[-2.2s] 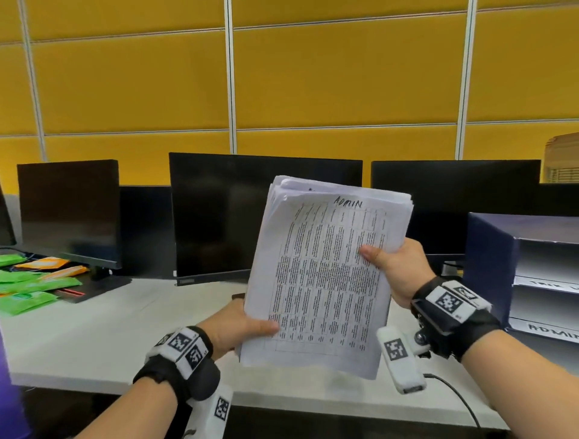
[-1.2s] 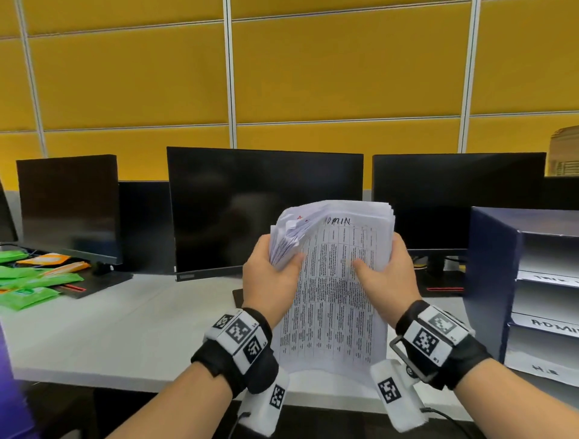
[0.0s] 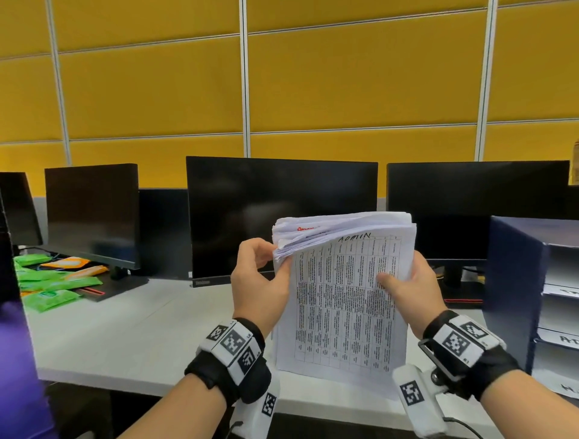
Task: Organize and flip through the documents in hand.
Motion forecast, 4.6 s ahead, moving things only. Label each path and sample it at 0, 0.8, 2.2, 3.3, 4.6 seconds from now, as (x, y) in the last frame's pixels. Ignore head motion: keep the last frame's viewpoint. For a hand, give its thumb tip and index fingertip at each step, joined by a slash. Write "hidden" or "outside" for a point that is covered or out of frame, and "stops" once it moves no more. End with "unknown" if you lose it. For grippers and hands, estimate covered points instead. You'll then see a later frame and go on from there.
stack of printed documents: (344, 300) (342, 300) (344, 302) (373, 293) (387, 289)
printed sheet with black ADMIN heading: hidden hidden (327, 240) (257, 279) (327, 292)
left hand: (295, 256)/(280, 250) (282, 232)/(294, 245) (305, 244)/(299, 231) (209, 250)/(207, 244) (290, 234)/(293, 240)
right hand: (379, 274)/(387, 251) (378, 276)/(386, 252) (378, 276)/(387, 257) (416, 269)/(417, 257) (387, 269)/(388, 252)

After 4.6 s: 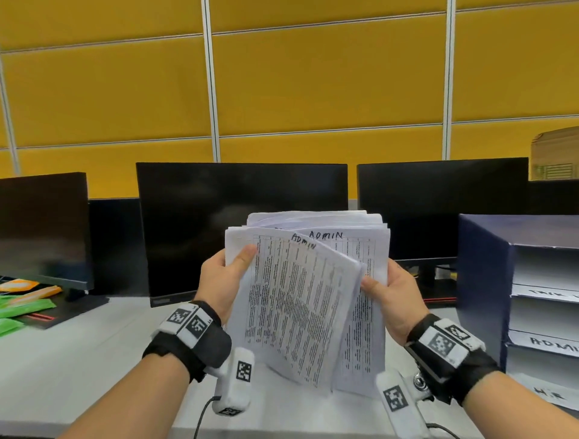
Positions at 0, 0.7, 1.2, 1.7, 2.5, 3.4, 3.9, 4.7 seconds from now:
stack of printed documents: (357, 299) (314, 304) (321, 307) (321, 311) (323, 322) (311, 343) (321, 347) (348, 315)
printed sheet with black ADMIN heading: (294, 306) (316, 310) (322, 313) (323, 320) (325, 328) (316, 353) (341, 396) (351, 315)
printed sheet with red heading: hidden (187, 332) (206, 322) (205, 336) hidden (225, 254) (237, 335) (225, 250)
left hand: (252, 245)/(256, 251) (267, 253)/(265, 252) (238, 352)/(223, 321) (233, 374)/(200, 352) (231, 300)/(247, 282) (279, 296)/(278, 257) (261, 281)/(262, 315) (178, 253)/(182, 248)
right hand: (357, 277)/(357, 258) (339, 283)/(353, 257) (355, 278)/(358, 254) (351, 280)/(353, 258) (361, 287)/(360, 264) (356, 301)/(347, 278) (347, 294)/(336, 275) (386, 273)/(386, 257)

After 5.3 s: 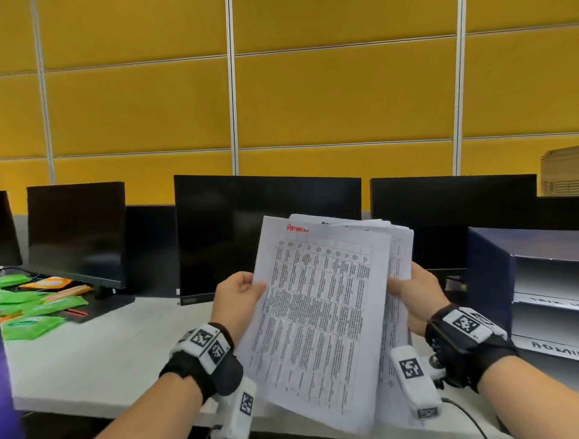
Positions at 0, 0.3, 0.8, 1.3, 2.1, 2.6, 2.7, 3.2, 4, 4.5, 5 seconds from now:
stack of printed documents: (391, 312) (340, 317) (328, 305) (335, 309) (329, 291) (324, 287) (323, 287) (318, 311) (317, 316) (311, 319) (309, 320)
printed sheet with red heading: (317, 319) (327, 321) (328, 311) (335, 315) (329, 300) (324, 290) (323, 290) (318, 316) (317, 320) (311, 324) (309, 325)
left hand: (263, 283)/(264, 286) (280, 279)/(274, 291) (295, 291)/(275, 284) (298, 286)/(296, 274) (291, 317)/(287, 309) (285, 318)/(288, 319) (287, 317)/(290, 316) (293, 320)/(284, 304) (275, 265)/(272, 252) (288, 261)/(272, 243) (276, 265)/(253, 239)
right hand: (378, 282)/(377, 266) (373, 285)/(371, 265) (349, 276)/(359, 252) (367, 285)/(369, 265) (369, 285)/(369, 265) (363, 274)/(367, 260) (358, 274)/(363, 260) (347, 329)/(356, 293) (339, 326)/(350, 294) (345, 299)/(351, 274) (345, 300)/(352, 275)

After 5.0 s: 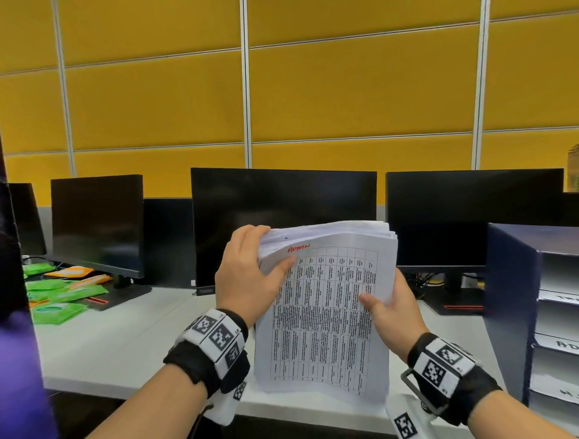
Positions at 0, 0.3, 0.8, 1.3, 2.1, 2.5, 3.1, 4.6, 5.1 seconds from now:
stack of printed documents: (326, 312) (326, 312) (327, 314) (328, 314) (330, 315) (339, 317) (364, 315) (353, 299) (352, 302)
printed sheet with red heading: (326, 317) (326, 317) (327, 318) (328, 320) (330, 322) (339, 324) (364, 320) hidden hidden
printed sheet with red heading: hidden hidden hidden hidden (307, 234) (305, 247) (254, 278) (353, 305) (352, 307)
left hand: (293, 257)/(271, 231) (283, 266)/(275, 259) (294, 272)/(286, 249) (293, 277)/(296, 259) (256, 260)/(253, 260) (277, 309)/(286, 277) (202, 267)/(209, 270) (319, 284)/(289, 262) (320, 278)/(306, 266)
right hand: (361, 294)/(368, 269) (361, 295)/(367, 269) (362, 295)/(367, 268) (363, 296)/(368, 269) (370, 295)/(374, 271) (379, 295)/(381, 272) (401, 292)/(408, 277) (380, 287)/(399, 254) (385, 289)/(402, 251)

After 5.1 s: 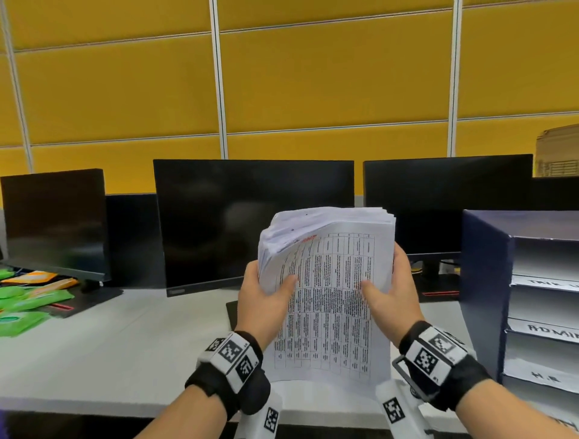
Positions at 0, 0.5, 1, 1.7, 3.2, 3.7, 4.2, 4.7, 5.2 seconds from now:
stack of printed documents: (327, 296) (318, 292) (318, 297) (318, 301) (308, 297) (308, 316) stops
printed sheet with red heading: (327, 301) (318, 298) (318, 300) (318, 304) (308, 298) (308, 318) stops
left hand: (293, 273)/(279, 261) (285, 290)/(274, 275) (283, 315)/(282, 306) (289, 353)/(286, 337) (264, 291)/(261, 285) (259, 297)/(254, 289) (259, 295)/(256, 289) (255, 302)/(245, 291) (257, 300)/(251, 287)
right hand: (361, 281)/(377, 242) (350, 298)/(355, 265) (360, 325)/(355, 290) (363, 358)/(359, 335) (351, 283)/(360, 266) (361, 281)/(385, 240) (366, 275)/(375, 266) (369, 292)/(379, 272) (369, 290)/(375, 269)

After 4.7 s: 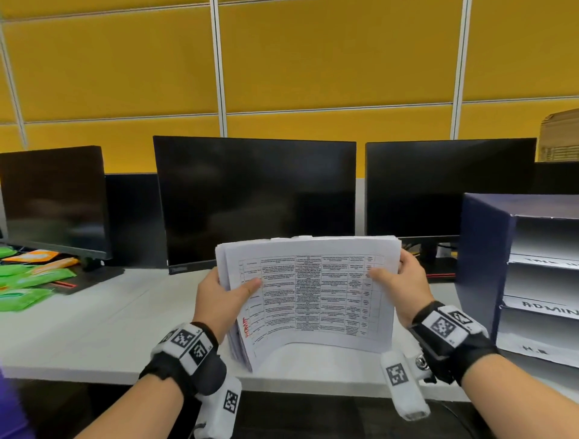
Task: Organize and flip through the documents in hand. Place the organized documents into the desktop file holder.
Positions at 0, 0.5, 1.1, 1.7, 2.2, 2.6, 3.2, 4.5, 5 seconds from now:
stack of printed documents: (309, 294) (307, 294) (299, 293) (310, 249) (320, 277) (326, 266) (314, 282) (494, 286) outside
printed sheet with red heading: (309, 296) (307, 295) (299, 301) (310, 251) (320, 279) (326, 269) (314, 285) (494, 291) outside
left hand: (257, 279)/(247, 268) (260, 277)/(253, 264) (262, 260)/(265, 250) (252, 239)/(258, 234) (282, 278)/(279, 266) (290, 305)/(290, 310) (275, 239)/(273, 243) (425, 270)/(410, 247) (557, 345)/(519, 354)
right hand: (369, 270)/(379, 252) (369, 268)/(376, 249) (330, 260)/(322, 231) (357, 247)/(352, 237) (346, 282)/(347, 262) (358, 273)/(358, 255) (340, 264)/(356, 231) outside outside

